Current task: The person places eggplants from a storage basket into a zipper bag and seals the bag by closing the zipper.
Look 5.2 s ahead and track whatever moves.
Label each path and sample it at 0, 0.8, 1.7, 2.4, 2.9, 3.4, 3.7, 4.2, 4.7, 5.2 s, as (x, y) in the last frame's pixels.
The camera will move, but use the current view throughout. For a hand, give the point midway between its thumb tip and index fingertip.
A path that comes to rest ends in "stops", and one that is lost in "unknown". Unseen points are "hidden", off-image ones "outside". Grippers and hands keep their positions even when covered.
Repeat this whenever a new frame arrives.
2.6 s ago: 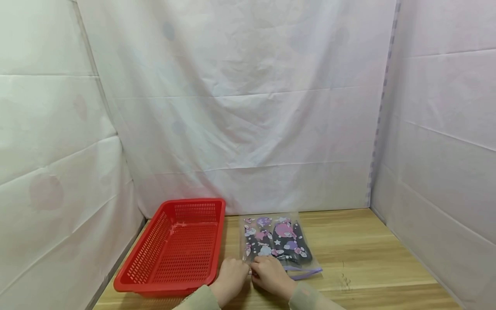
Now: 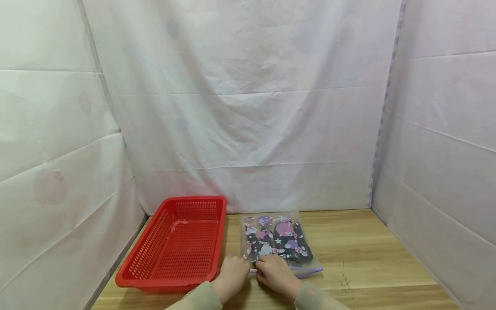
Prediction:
right hand: (259, 276) (259, 276) (262, 276) (263, 276) (264, 277) (264, 276) (264, 276) (266, 277) stops

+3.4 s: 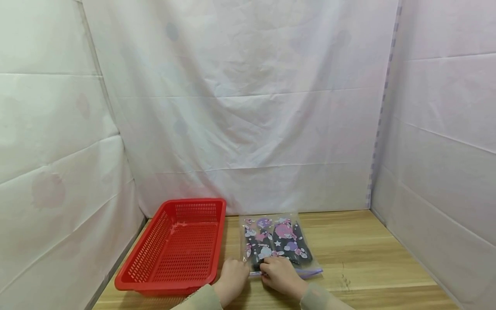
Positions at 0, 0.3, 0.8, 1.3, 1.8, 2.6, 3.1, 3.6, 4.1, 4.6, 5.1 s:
right hand: (264, 278) (264, 279) (266, 279) (267, 279) (270, 280) (273, 279) (274, 278) (276, 278) (278, 278) stops

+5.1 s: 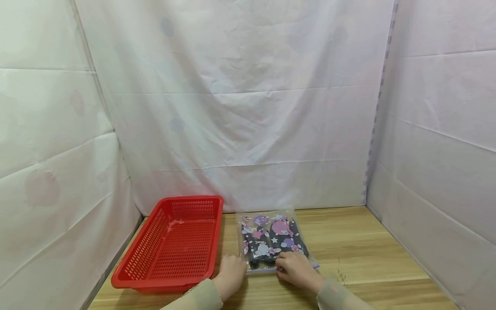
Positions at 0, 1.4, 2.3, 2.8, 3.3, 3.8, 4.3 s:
right hand: (279, 273) (283, 273) (287, 274) (288, 274) (290, 274) (293, 274) (294, 274)

